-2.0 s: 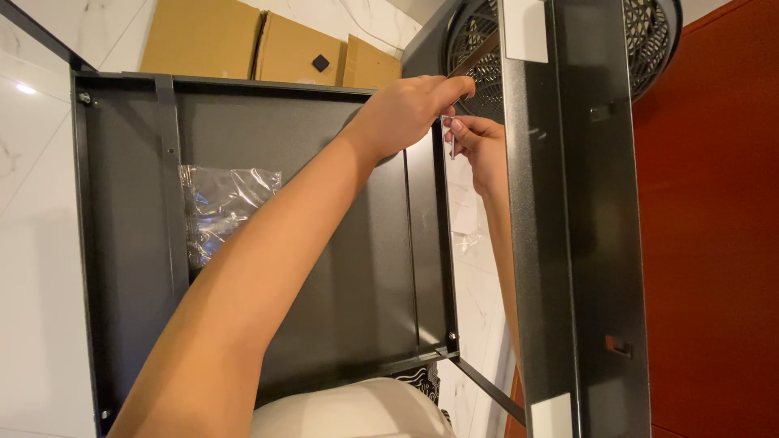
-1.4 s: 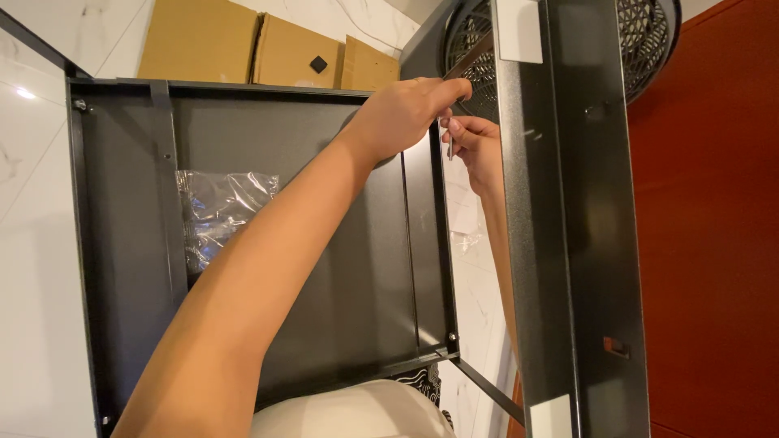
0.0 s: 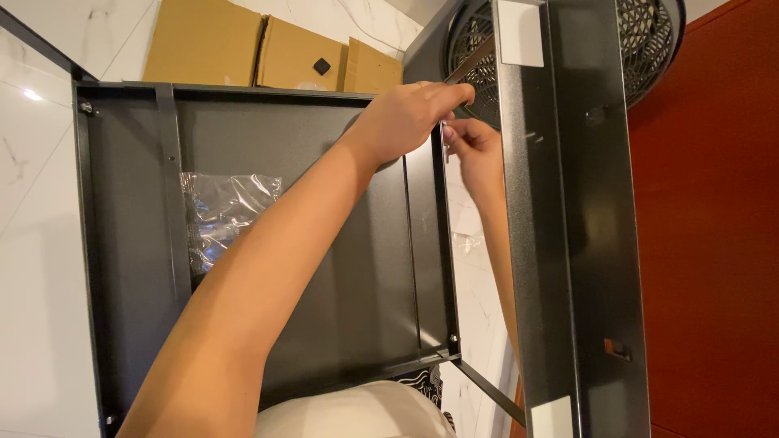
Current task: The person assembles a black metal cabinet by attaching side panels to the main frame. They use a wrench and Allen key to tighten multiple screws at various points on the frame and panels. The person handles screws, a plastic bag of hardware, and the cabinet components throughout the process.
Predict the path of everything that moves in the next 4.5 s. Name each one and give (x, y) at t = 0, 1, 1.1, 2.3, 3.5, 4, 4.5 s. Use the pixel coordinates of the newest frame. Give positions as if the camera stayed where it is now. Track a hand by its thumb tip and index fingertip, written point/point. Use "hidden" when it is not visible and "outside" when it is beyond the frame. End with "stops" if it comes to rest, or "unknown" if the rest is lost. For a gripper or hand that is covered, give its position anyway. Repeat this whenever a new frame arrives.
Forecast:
black metal cabinet frame: (335, 249) (382, 206) (397, 203) (387, 204) (378, 206) (389, 211) (381, 210)
Allen key: (446, 144) (454, 120) (463, 118) (470, 101) (474, 122) (461, 113) (450, 108)
left hand: (445, 114)/(465, 92) (440, 92)/(450, 71) (448, 92)/(460, 71) (439, 80)/(441, 57) (431, 80)/(441, 62) (444, 87)/(454, 75) (436, 89)/(447, 75)
right hand: (446, 130)/(442, 129) (460, 123)/(456, 119) (466, 119)/(463, 114) (469, 105)/(478, 98) (466, 140)/(478, 109) (462, 118)/(471, 112) (455, 104)/(461, 102)

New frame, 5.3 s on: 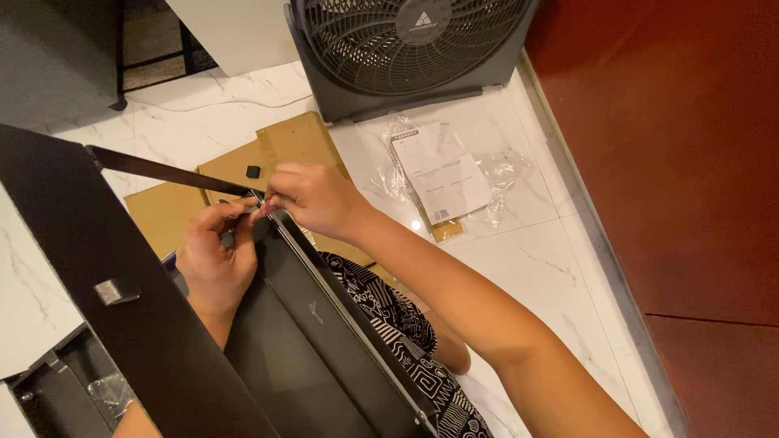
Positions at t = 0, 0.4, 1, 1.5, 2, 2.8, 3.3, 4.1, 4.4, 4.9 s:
black metal cabinet frame: (268, 341) (272, 338) (268, 343) (260, 349) (227, 350) (270, 329) (268, 357) (273, 373) (237, 427) (223, 427)
silver wrench: (239, 207) (239, 206) (243, 208) (238, 216) hidden hidden (189, 396) outside outside outside
Allen key: (267, 207) (280, 207) (273, 204) (277, 206) (348, 185) hidden hidden hidden hidden hidden
left hand: (249, 211)/(232, 206) (249, 211)/(219, 206) (254, 209)/(236, 201) (261, 212)/(238, 205) (267, 197)/(253, 174) (197, 358)/(179, 360) (221, 379)/(201, 381) (236, 426)/(217, 425) outside (265, 426)/(262, 407)
right hand: (270, 200)/(276, 195) (285, 206)/(276, 197) (282, 199)/(275, 194) (298, 200)/(278, 198) (332, 185)/(337, 180) (363, 234)/(379, 232) (395, 286)/(421, 291) (413, 290)/(435, 287) (436, 382)/(446, 362) (337, 436)/(341, 418)

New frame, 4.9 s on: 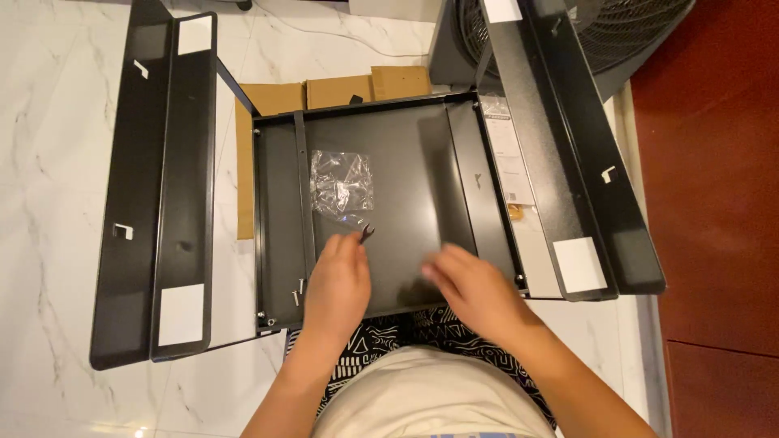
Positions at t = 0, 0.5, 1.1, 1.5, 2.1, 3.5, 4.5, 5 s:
black metal cabinet frame: (383, 209) (383, 209) (383, 209) (383, 209) (383, 209) (365, 193) (374, 197) (384, 201)
silver wrench: (364, 235) (375, 223) stops
silver screw: (296, 298) (296, 298) hidden hidden hidden hidden (334, 262) (337, 268)
left hand: (360, 250)/(359, 236) (370, 252)/(366, 221) (302, 300)/(295, 270) (290, 287)/(285, 284) (288, 283)/(279, 263) (206, 362)/(196, 364) (223, 353)/(207, 330) (319, 302)/(284, 282)
right hand: (430, 275)/(431, 267) (411, 231)/(416, 215) (433, 389)/(403, 354) (421, 404)/(388, 379) (350, 272)/(337, 248) (337, 273)/(327, 260) (345, 279)/(332, 255) (350, 279)/(341, 262)

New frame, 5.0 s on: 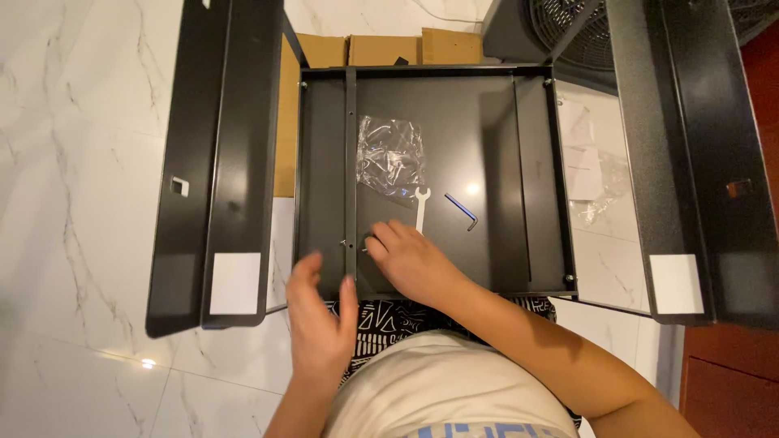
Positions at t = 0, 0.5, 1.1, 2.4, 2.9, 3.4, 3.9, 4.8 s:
silver wrench: (421, 212) (421, 212) (421, 212) (421, 212) (421, 212) (421, 212) (437, 218) (406, 225)
clear plastic hardware bag: (391, 156) (391, 156) (391, 156) (447, 131) (446, 127) (446, 127) (446, 127) (458, 206)
silver screw: (344, 243) (344, 243) hidden hidden hidden (383, 201) hidden hidden
left hand: (347, 285)/(314, 260) (327, 246)/(310, 221) (319, 175)/(308, 139) (345, 191)/(349, 187) (371, 185)/(363, 186) (367, 174)/(375, 192) (431, 229)/(417, 227) (394, 224)/(382, 234)
right hand: (378, 264)/(371, 245) (380, 248)/(376, 220) (424, 244)/(411, 227) (455, 183)/(468, 176) (447, 217)/(460, 212) (463, 203)/(462, 213) (444, 167)/(462, 153) (448, 273)/(457, 249)

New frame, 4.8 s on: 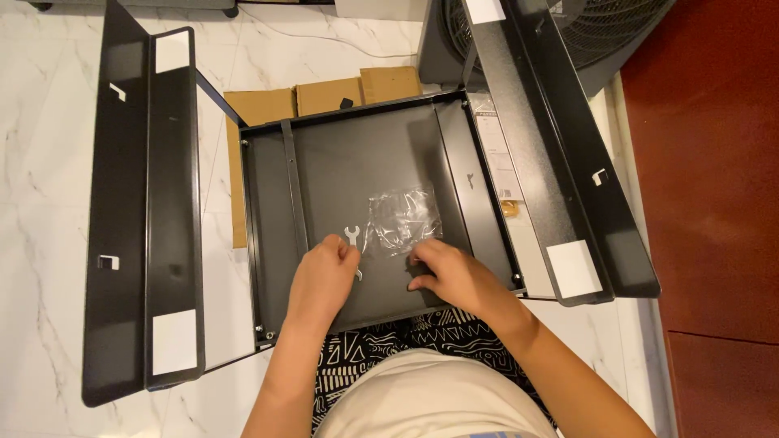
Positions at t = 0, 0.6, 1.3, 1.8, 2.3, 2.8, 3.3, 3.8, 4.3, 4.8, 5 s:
silver wrench: (354, 249) (358, 233) stops
Allen key: hidden hidden hidden hidden (451, 229) (465, 229) (466, 227) (461, 225) (430, 229) (332, 254) (329, 255)
clear plastic hardware bag: (403, 220) (408, 205) stops
silver screw: hidden hidden hidden hidden hidden (314, 281) (310, 289) (306, 287) (302, 284) stops
left hand: (350, 248)/(341, 260) (336, 246)/(332, 255) (294, 251)/(298, 245) (303, 282)/(301, 274) (311, 284)/(303, 290) (313, 288)/(310, 286) (312, 299)/(305, 295) (284, 299)/(298, 281) (284, 299)/(300, 282) (288, 292)/(294, 275) (296, 286)/(289, 286)
right hand: (409, 285)/(414, 261) (454, 257)/(454, 239) (462, 239)/(460, 230) (453, 239)/(456, 235) (451, 237)/(454, 233) (457, 237)/(462, 230) (454, 238)/(462, 230) (449, 238)/(457, 230) (414, 249)/(422, 232) (319, 277)/(313, 261) (319, 278)/(313, 262)

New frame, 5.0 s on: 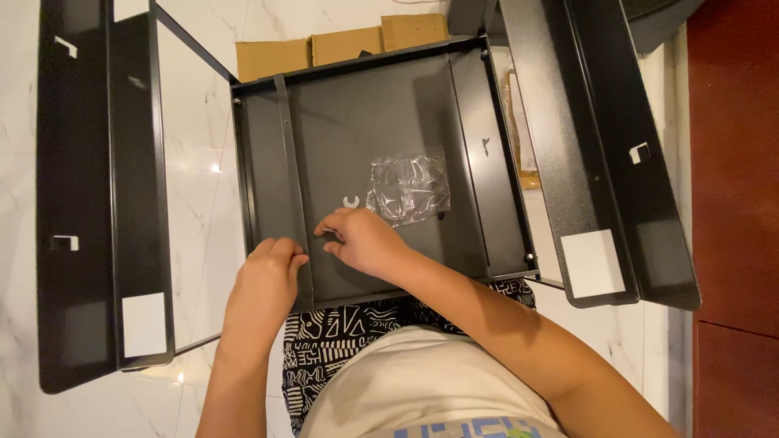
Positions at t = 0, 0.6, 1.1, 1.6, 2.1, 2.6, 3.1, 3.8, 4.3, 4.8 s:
Allen key: (329, 236) (332, 231) (386, 252) (386, 252) (386, 252) (386, 252) (386, 252) hidden hidden hidden
left hand: (300, 257)/(293, 256) (296, 256)/(296, 253) (293, 260)/(292, 246) (302, 255)/(297, 250) (307, 266)/(307, 259) (302, 251)/(296, 257) (298, 271)/(311, 254) (295, 262)/(294, 244) (310, 257)/(293, 263) (309, 268)/(285, 261)
right hand: (326, 250)/(321, 233) (349, 229)/(338, 224) (376, 228)/(363, 214) (319, 270)/(319, 256) (315, 262)/(304, 248) (311, 262)/(309, 256) (312, 258)/(308, 250) (321, 255)/(315, 241) (320, 247)/(316, 239) (317, 237)/(314, 230)

